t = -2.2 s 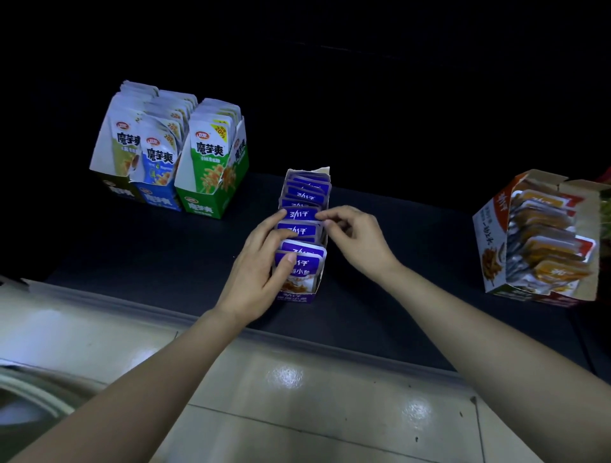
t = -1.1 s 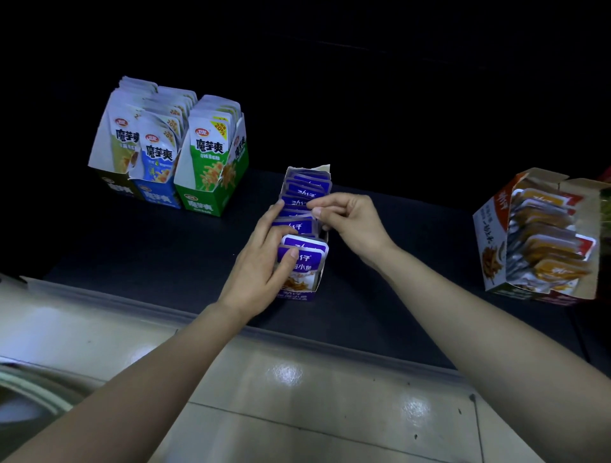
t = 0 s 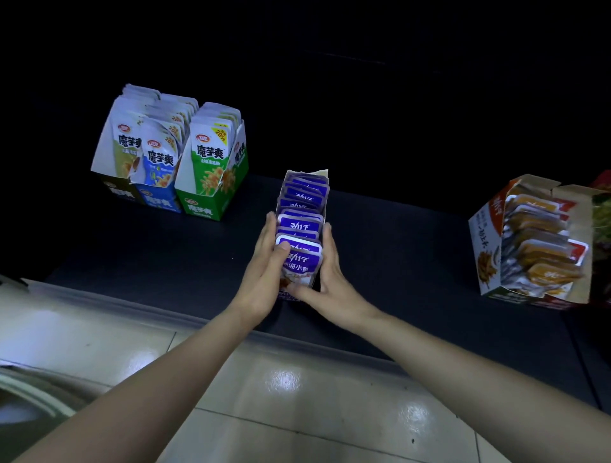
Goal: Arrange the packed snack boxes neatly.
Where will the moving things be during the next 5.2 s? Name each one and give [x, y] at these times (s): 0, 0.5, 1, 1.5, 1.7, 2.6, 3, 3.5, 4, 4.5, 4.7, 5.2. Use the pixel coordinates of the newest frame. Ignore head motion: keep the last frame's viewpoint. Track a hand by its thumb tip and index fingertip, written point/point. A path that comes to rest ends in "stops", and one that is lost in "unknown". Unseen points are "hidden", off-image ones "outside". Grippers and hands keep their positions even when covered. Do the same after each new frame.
box of purple snack packets: [301, 235] [300, 235] [302, 234] [299, 229] [288, 204] [249, 182] [235, 178] stops
box of orange snack packets: [525, 242] [525, 242] [525, 242] [525, 242] [525, 242] [525, 242] [525, 242] [532, 243] [491, 244] [374, 244] [381, 244] [385, 243]
left hand: [290, 242]/[273, 211] [286, 215]/[270, 193] [294, 207]/[286, 183] [259, 231]/[268, 224] [246, 214]/[260, 215] [236, 218]/[224, 198] [454, 242]/[466, 233] [505, 254]/[495, 247] [445, 264]/[446, 270] [337, 261]/[341, 242] [371, 261]/[360, 227] [373, 280]/[365, 238]
right hand: [288, 286]/[322, 222] [287, 273]/[333, 206] [283, 251]/[325, 180] [286, 282]/[306, 228] [271, 252]/[292, 205] [283, 227]/[290, 196] [542, 268]/[534, 261] [548, 282]/[568, 241] [492, 284]/[521, 245] [375, 290]/[412, 229] [373, 287]/[409, 228] [412, 262]/[410, 248]

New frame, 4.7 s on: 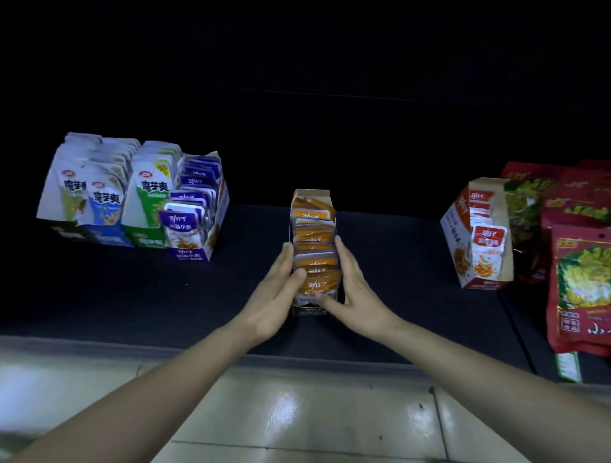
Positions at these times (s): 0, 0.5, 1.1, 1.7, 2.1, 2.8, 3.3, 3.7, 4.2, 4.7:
orange and white snack packet: hidden hidden hidden [315, 258] [315, 259] [338, 252] [346, 236] [342, 265] [322, 250] [317, 255]
left hand: [303, 269]/[295, 238] [307, 286]/[296, 248] [308, 294]/[304, 259] [308, 296]/[306, 266] [308, 299]/[307, 263] [307, 295]/[309, 262] stops
right hand: [312, 292]/[339, 233] [343, 264]/[339, 252] [344, 269]/[334, 265] [335, 264]/[330, 260] [327, 258]/[319, 249] [359, 246]/[342, 224] [369, 231]/[371, 228] [348, 258]/[346, 256] [336, 260]/[340, 255] [341, 267]/[331, 263]

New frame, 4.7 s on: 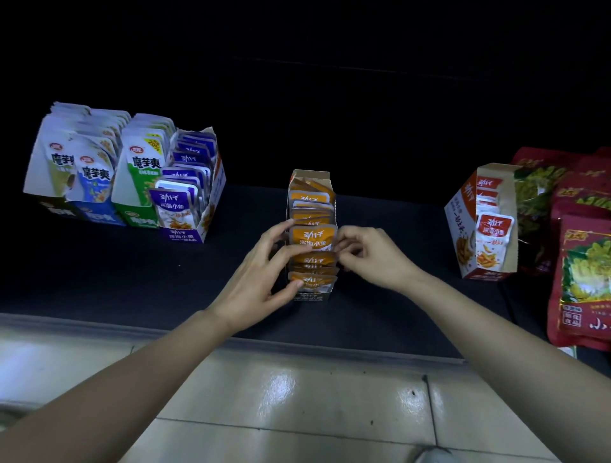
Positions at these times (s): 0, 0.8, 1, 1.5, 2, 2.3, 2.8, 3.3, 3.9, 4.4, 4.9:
box of orange snack packets: [312, 237] [312, 237] [312, 237] [312, 237] [314, 237] [313, 237] [314, 238] [313, 236] [312, 237] [313, 235] [292, 222]
left hand: [303, 281]/[309, 246] [305, 280]/[313, 245] [305, 279]/[311, 246] [313, 274]/[315, 240] [317, 277]/[311, 208] [317, 274]/[310, 209] [313, 275]/[308, 210] [315, 270]/[299, 201] [303, 192]/[299, 185] [299, 216]/[293, 208] [255, 228]/[275, 233]
right hand: [338, 253]/[327, 249] [339, 240]/[325, 231] [339, 231]/[331, 204] [335, 217]/[328, 193] [332, 224]/[319, 203] [331, 195]/[326, 177] [317, 191]/[310, 174] [325, 193]/[319, 175] [329, 197]/[330, 179] [330, 228]/[328, 217] [301, 219]/[293, 216]

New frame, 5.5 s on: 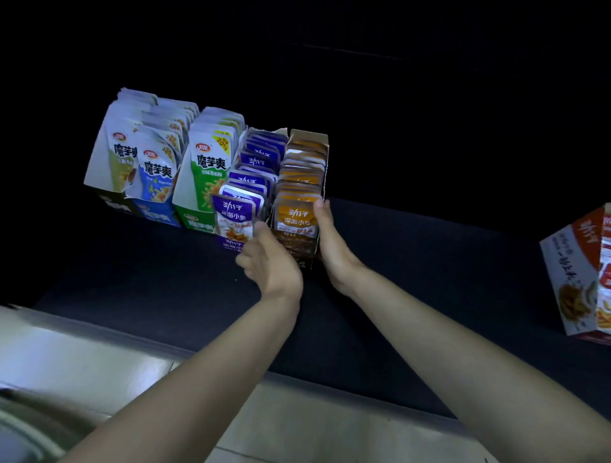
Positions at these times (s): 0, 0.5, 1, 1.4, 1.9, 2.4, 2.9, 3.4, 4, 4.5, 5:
box of red snack packets: [584, 275] [584, 275] [584, 275] [584, 275] [567, 260] [432, 266] [409, 277] [409, 277] [411, 278] stops
red and white snack packet: hidden hidden hidden hidden hidden hidden hidden hidden [433, 287] [436, 302] [448, 297]
left hand: [256, 223]/[258, 231] [275, 235]/[259, 229] [307, 265]/[299, 265] [469, 288]/[477, 280] [600, 323]/[579, 280] [445, 308]/[446, 269] [415, 302]/[415, 275] [424, 305]/[421, 308] [434, 320]/[421, 286] [428, 326]/[420, 313] [428, 327]/[416, 314]
right hand: [313, 194]/[316, 197] [310, 202]/[303, 196] [322, 247]/[326, 224] [582, 281]/[566, 261] outside [472, 322]/[478, 288] [434, 311]/[432, 285] [453, 287]/[423, 263] [446, 322]/[436, 293] [462, 297]/[436, 285] [462, 290]/[466, 294]

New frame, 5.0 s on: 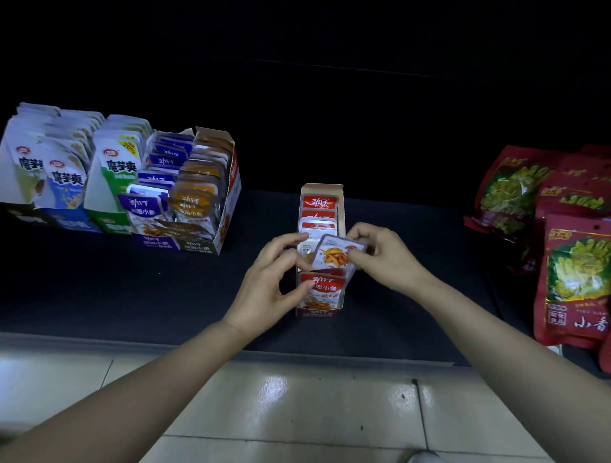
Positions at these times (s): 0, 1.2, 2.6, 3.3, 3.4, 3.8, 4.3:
red and white snack packet: [334, 256] [339, 237] hidden hidden hidden hidden hidden
pair of red and white snack packets: [311, 242] hidden [328, 247] [322, 251] [325, 250] [339, 244] [351, 265]
left hand: [314, 280]/[306, 272] [316, 277]/[310, 265] [311, 277]/[320, 258] stops
right hand: [347, 249]/[348, 251] [342, 253]/[340, 223] [329, 249]/[324, 241] [324, 244]/[320, 236] [319, 254]/[314, 233] [365, 240]/[360, 214] [354, 269]/[347, 260]

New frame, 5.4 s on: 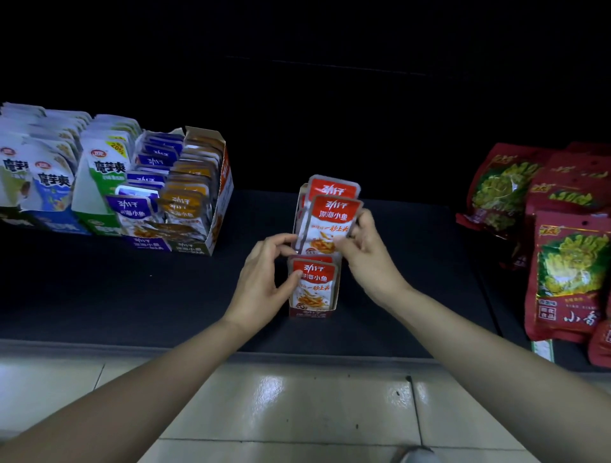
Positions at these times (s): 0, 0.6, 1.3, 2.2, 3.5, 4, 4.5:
pair of red and white snack packets: [328, 219] [318, 243] [318, 241] hidden hidden hidden hidden
left hand: [300, 272]/[295, 236] [303, 272]/[297, 227] [309, 272]/[304, 225] [305, 275]/[298, 223] [295, 275]/[285, 216] [299, 270]/[292, 209] [300, 268]/[294, 209]
right hand: [332, 237]/[335, 214] [329, 250]/[322, 228] [334, 238]/[325, 230] [309, 263]/[304, 218] [315, 248]/[310, 198] [322, 236]/[313, 196] [308, 251]/[321, 197]

